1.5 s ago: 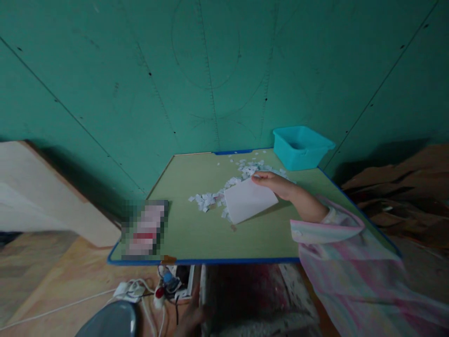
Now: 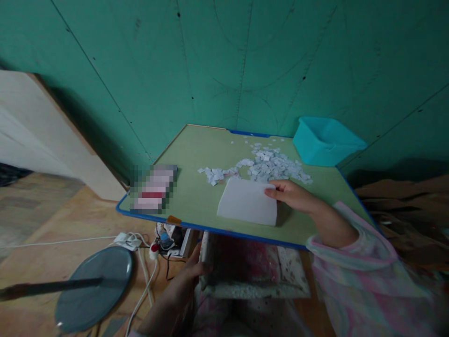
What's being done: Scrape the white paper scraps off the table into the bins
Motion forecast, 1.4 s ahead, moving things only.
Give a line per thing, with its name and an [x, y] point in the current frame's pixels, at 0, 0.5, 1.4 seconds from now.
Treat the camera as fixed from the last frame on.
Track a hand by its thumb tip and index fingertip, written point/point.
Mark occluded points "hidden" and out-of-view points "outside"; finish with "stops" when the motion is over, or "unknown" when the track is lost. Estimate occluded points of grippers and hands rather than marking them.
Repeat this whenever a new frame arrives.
white plastic scraper card: [248, 201] [245, 212] [247, 218]
right hand: [263, 193]/[264, 199] [259, 206]/[262, 209] [261, 212]/[263, 213]

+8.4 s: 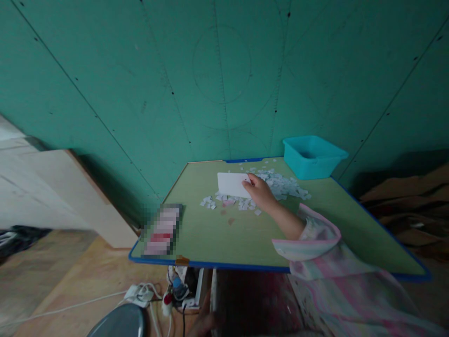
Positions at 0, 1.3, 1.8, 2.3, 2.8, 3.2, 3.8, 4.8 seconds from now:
white plastic scraper card: [234, 184] [248, 180] [245, 181] [237, 184] [242, 179] [244, 181] [242, 190] [243, 201]
stained white bin: [257, 305] hidden [260, 321] [259, 322] [259, 323] [261, 326] [259, 329] [263, 307]
pile of white paper scraps: [270, 189] [262, 195] [263, 194] [268, 190] [269, 189] [270, 190] [276, 187] [274, 187]
pink translucent scraps: [227, 213] [227, 213] [227, 213] [227, 213] [227, 213] [227, 213] [228, 214] [233, 228]
right hand: [243, 182]/[244, 185] [259, 174]/[260, 176] [255, 177]/[254, 178] [247, 181]/[248, 184] [253, 177]/[256, 180] [254, 178]/[258, 180] [251, 180]/[252, 182] [249, 187]/[249, 187]

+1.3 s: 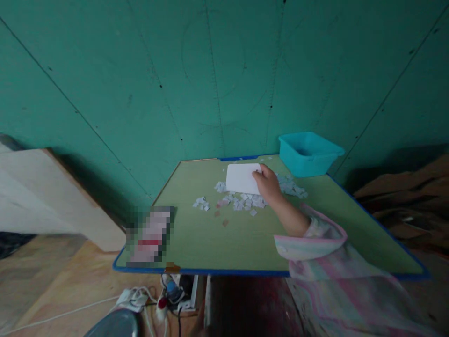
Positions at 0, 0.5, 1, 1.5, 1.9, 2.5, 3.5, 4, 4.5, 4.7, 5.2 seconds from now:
white plastic scraper card: [243, 179] [240, 180] [231, 183] [237, 177] [239, 180] [237, 189] [238, 201] [234, 200] [240, 188] [241, 188] [241, 200]
stained white bin: hidden [257, 325] [257, 327] [256, 328] [258, 330] [257, 333] [261, 311] stops
pile of white paper scraps: [258, 195] [259, 193] [264, 189] [266, 188] [266, 189] [272, 185] [270, 185] [271, 185] [268, 190] [268, 190] [273, 187]
pink translucent scraps: [222, 213] [222, 213] [222, 213] [222, 213] [222, 213] [222, 215] [228, 231] [223, 233] stops
right hand: [254, 172]/[255, 174] [251, 175]/[250, 176] [242, 180]/[243, 183] [248, 175]/[251, 178] [250, 176]/[253, 178] [246, 178]/[247, 181] [244, 186]/[245, 186] [243, 186]/[243, 187] [250, 176]/[253, 179] [251, 177]/[254, 180] [247, 183]/[249, 184]

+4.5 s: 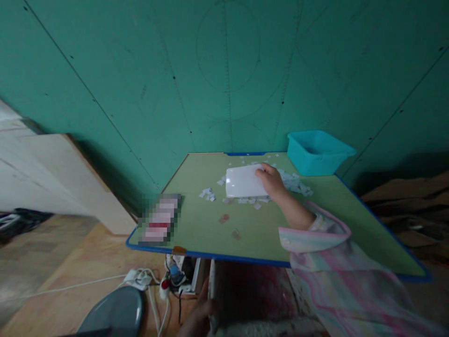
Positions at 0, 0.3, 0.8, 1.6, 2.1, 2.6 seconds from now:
white plastic scraper card: [246, 182] [247, 182] [246, 193] [241, 183] [243, 184] [247, 181]

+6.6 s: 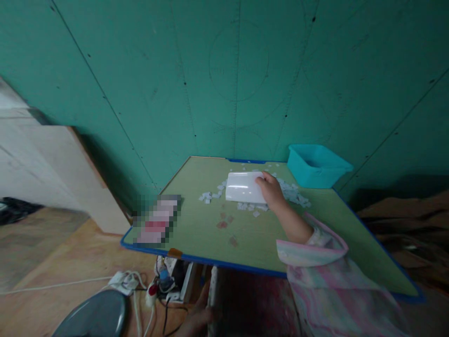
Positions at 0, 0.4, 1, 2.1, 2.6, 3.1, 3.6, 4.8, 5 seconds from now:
white plastic scraper card: [246, 187] [237, 200] [227, 213] [227, 228] [225, 236] [222, 242] [238, 227] [233, 298] [233, 320]
stained white bin: [260, 304] [259, 304] [248, 307] [240, 315] [241, 316] [241, 314] [239, 310] [233, 303] [231, 300]
pink translucent scraps: [227, 226] [227, 226] [224, 238] [222, 256] [220, 267] hidden hidden hidden hidden
left hand: [215, 314]/[222, 278] [214, 317]/[221, 279] [203, 306]/[206, 270] [189, 311]/[200, 275] [189, 312]/[200, 276] [190, 313]/[201, 277] [194, 322]/[204, 290] [190, 315]/[197, 285] [190, 314]/[197, 285]
right hand: [256, 179]/[258, 182] [247, 189]/[246, 190] [239, 207]/[240, 203] [241, 226]/[242, 221] [240, 236]/[241, 227] [239, 238]/[237, 231] [257, 238]/[259, 231] [267, 309]/[252, 301] [275, 322]/[257, 318]

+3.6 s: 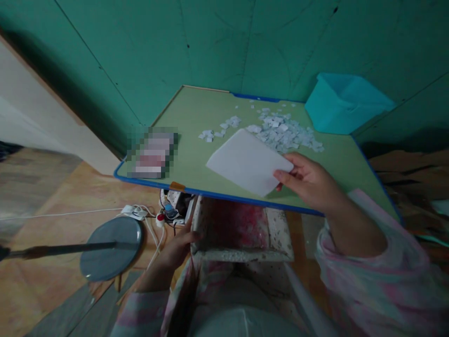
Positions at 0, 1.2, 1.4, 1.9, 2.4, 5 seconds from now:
white plastic scraper card: [249, 163] [238, 223] [237, 237] [241, 229] [265, 221] [237, 133]
stained white bin: [240, 230] [235, 226] [233, 224] [237, 224] [236, 225] hidden
pile of white paper scraps: [282, 133] [282, 133] [282, 133] [282, 133] [282, 133] [292, 128]
right hand: [271, 173]/[272, 168] [269, 230]/[257, 225] [276, 238]/[262, 236] [269, 239]/[264, 235] [276, 235]/[281, 230] [250, 130]/[248, 131]

